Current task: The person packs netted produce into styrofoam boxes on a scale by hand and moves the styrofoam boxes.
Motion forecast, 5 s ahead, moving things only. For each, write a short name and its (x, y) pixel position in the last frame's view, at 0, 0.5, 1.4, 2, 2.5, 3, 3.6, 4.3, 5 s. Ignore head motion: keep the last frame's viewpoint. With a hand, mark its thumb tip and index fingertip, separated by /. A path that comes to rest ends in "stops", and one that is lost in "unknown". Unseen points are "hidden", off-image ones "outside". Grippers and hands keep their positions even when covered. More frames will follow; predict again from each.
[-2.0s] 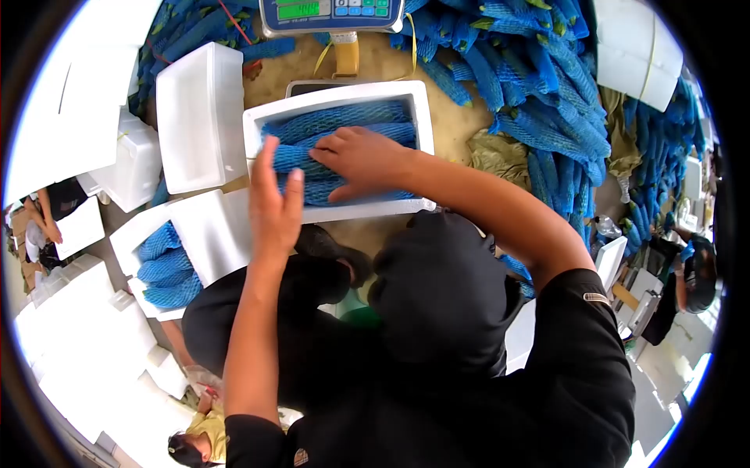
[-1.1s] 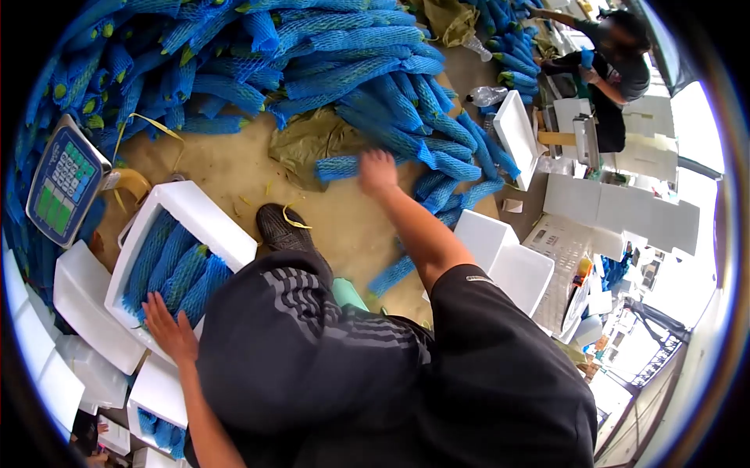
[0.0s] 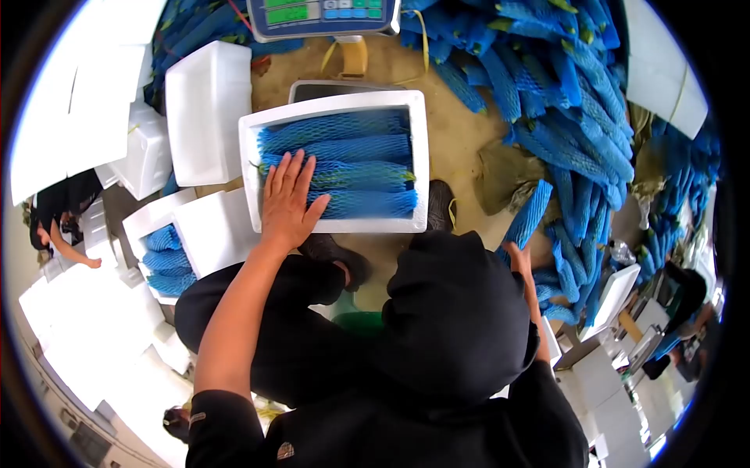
gourd in blue foam net: (526, 219) (304, 174) (314, 146) (313, 169) (313, 169) (325, 165) (399, 154) hidden hidden
left hand: (325, 195)/(310, 159) (325, 199)/(306, 175) (306, 161)/(281, 125) (348, 248)/(338, 196) (327, 217)/(309, 165) (281, 197)/(269, 172) (288, 205)/(256, 147) (183, 229)/(162, 192) (283, 254)/(285, 241)
right hand: (505, 244)/(511, 234) (356, 171)/(340, 107) (351, 162)/(350, 115) (466, 281)/(471, 274) (463, 282)/(469, 273) (391, 174)/(389, 138) (452, 196)/(471, 172) (507, 226)/(503, 218) (406, 128)/(411, 100)

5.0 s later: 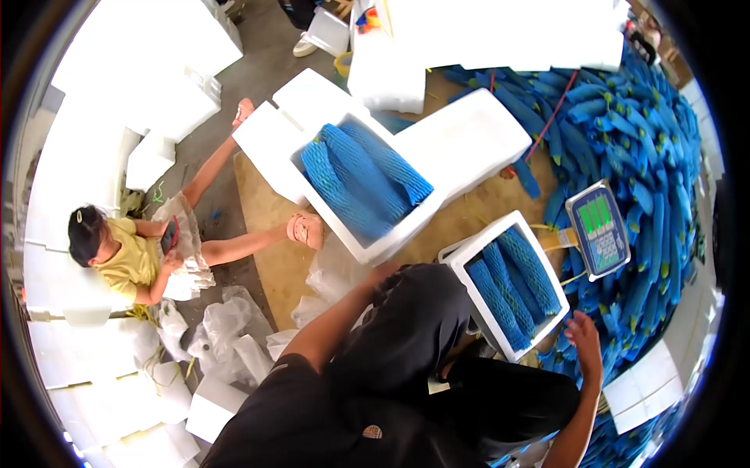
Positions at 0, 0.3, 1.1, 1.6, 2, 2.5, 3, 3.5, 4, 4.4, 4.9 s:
stacked styrofoam boxes of netted gourds: (367, 185) (367, 185) (367, 185) (367, 185) (367, 185) (367, 185) (367, 185) (367, 185) (367, 185) (371, 187) (342, 176)
pair of empty white styrofoam boxes: (291, 123) (291, 123) (289, 121) (239, 136) (166, 70) (678, 273) (560, 461) outside (501, 467) stops
left hand: (402, 278)/(410, 273) (337, 293)/(339, 292) (292, 156)/(294, 140) (245, 199)/(241, 172) (212, 155)/(198, 117) (587, 391)/(621, 377) outside outside/(499, 459) (340, 263)/(354, 267) (369, 247)/(382, 249) (341, 238)/(352, 232)
right hand: (573, 324)/(574, 312) (571, 341)/(573, 329) (578, 357)/(578, 349) (572, 336)/(574, 328) (559, 305)/(572, 284) (638, 416)/(635, 375) (504, 454)/(522, 450) (442, 450)/(443, 442) (594, 409)/(600, 397) (437, 233)/(423, 240) (394, 196)/(385, 208)

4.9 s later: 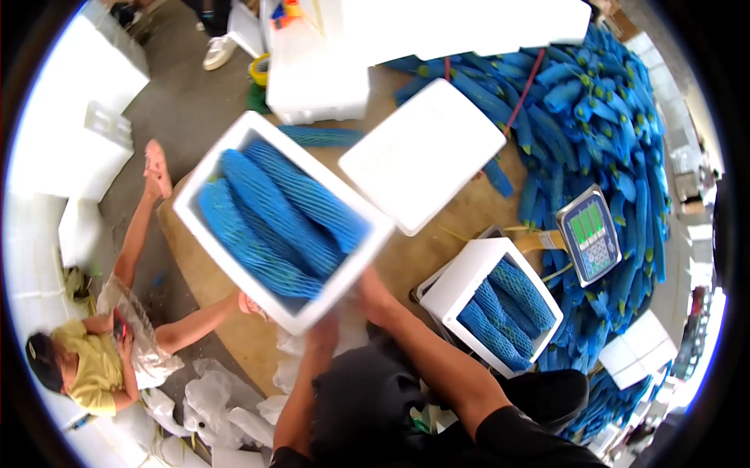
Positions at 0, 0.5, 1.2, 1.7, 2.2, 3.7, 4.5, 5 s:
white styrofoam box of netted gourds: (495, 307) (495, 307) (503, 308) (487, 228) (231, 168) (225, 140) stops
stacked styrofoam boxes of netted gourds: (284, 220) (245, 181) (277, 163) stops
left hand: (304, 302)/(313, 288) (297, 253)/(312, 245) (463, 306)/(455, 272) (355, 220)/(324, 137) (124, 176)/(129, 153) (423, 327)/(418, 297) (405, 332)/(398, 305) (392, 349)/(393, 320)
right hand: (358, 251)/(346, 258) (412, 302)/(402, 280) (538, 340)/(523, 333) (571, 305)/(548, 290) (276, 273)/(346, 195) (499, 456)/(515, 452) outside outside

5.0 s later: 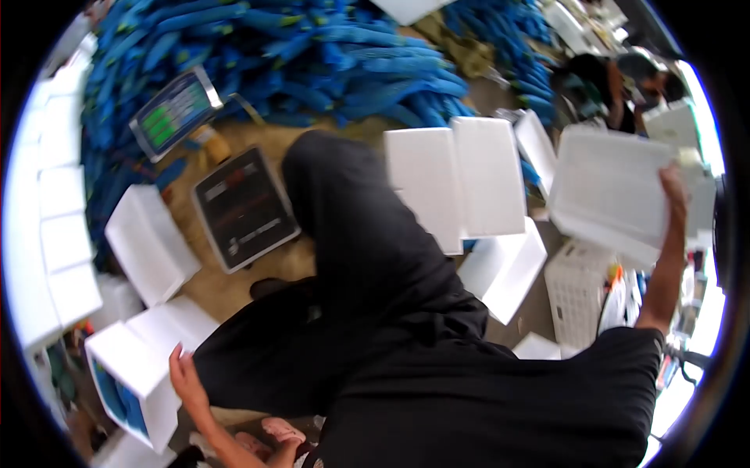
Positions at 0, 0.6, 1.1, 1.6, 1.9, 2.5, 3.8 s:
open white styrofoam box: (612, 193) (195, 132) (221, 208) (230, 206) stops
translucent plastic sheet: hidden hidden hidden (335, 406) (335, 406) (351, 388) (201, 209)
left hand: (185, 354)/(178, 344) (222, 216)/(185, 163) (241, 256)/(241, 234) (181, 387)/(166, 380) (290, 419)/(284, 418) (360, 379)/(341, 379) (204, 218)/(190, 207)
right hand: (655, 170)/(661, 171) (248, 46)/(263, 26) (338, 173)/(333, 159) (393, 112)/(386, 93) (307, 108)/(301, 103) (292, 117)/(284, 106) (394, 184)/(398, 178)

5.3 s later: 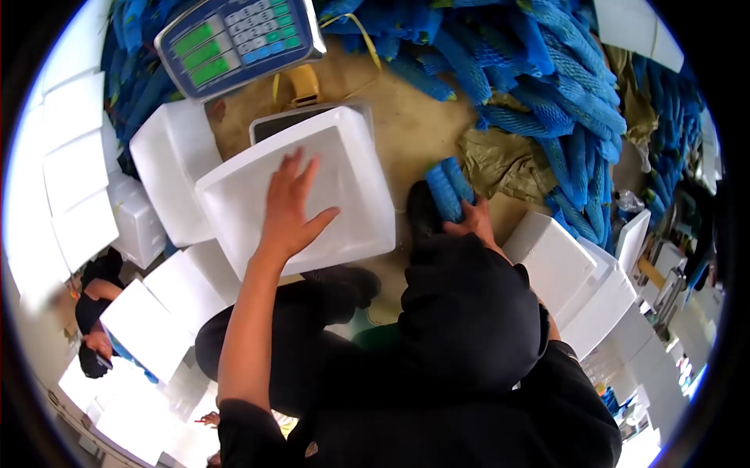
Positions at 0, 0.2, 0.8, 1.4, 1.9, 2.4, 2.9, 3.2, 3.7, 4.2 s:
pair of gourds in blue foam nets: (451, 193) (477, 163) (291, 190) (320, 171) (318, 175) (309, 166) (291, 172) stops
pair of gourds in blue foam nets: hidden hidden hidden hidden hidden hidden hidden hidden (578, 107) (495, 167)
left hand: (331, 206)/(317, 161) (328, 233)/(329, 212) (326, 259)/(314, 227) (326, 266)/(312, 225) (325, 263)/(316, 230) stops
right hand: (448, 222)/(459, 203) (460, 199)/(470, 178) (282, 231)/(277, 195) (311, 205)/(304, 179) (303, 210)/(312, 187) (306, 208)/(313, 185) (278, 211)/(277, 197) (534, 99)/(560, 75) (570, 117)/(580, 85) (527, 202)/(509, 140)

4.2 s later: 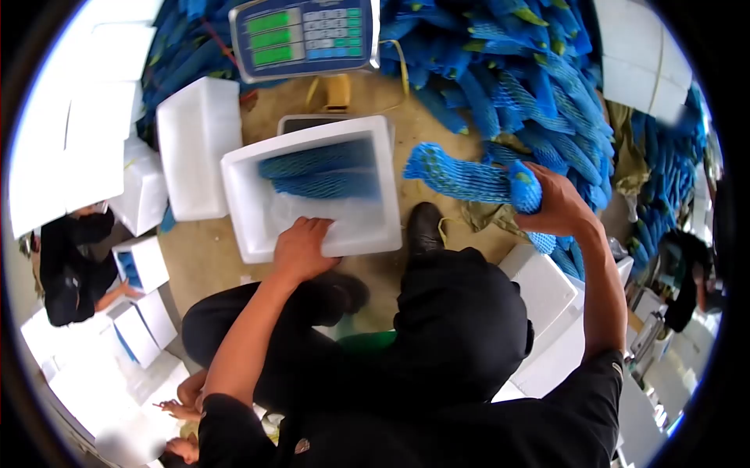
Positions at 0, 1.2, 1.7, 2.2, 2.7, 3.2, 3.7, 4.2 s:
pair of gourds in blue foam nets: (498, 187) (290, 206) (296, 194) (312, 206) (322, 206) stops
pair of gourds in blue foam nets: hidden hidden hidden hidden (521, 107) (514, 111) (449, 95) (446, 131)
left hand: (333, 254)/(330, 221) (321, 254)/(325, 207) (319, 254)/(321, 209) (310, 233)/(280, 177) (313, 232)/(299, 182) (339, 257)/(317, 194) (342, 257)/(327, 191) (346, 255)/(327, 190)
right hand: (522, 217)/(512, 165) (299, 205)/(279, 181) (301, 195)/(288, 163) (312, 207)/(305, 176) (483, 124)/(492, 109) (524, 135)/(534, 113) (438, 125)/(461, 101) (442, 162)/(458, 147)

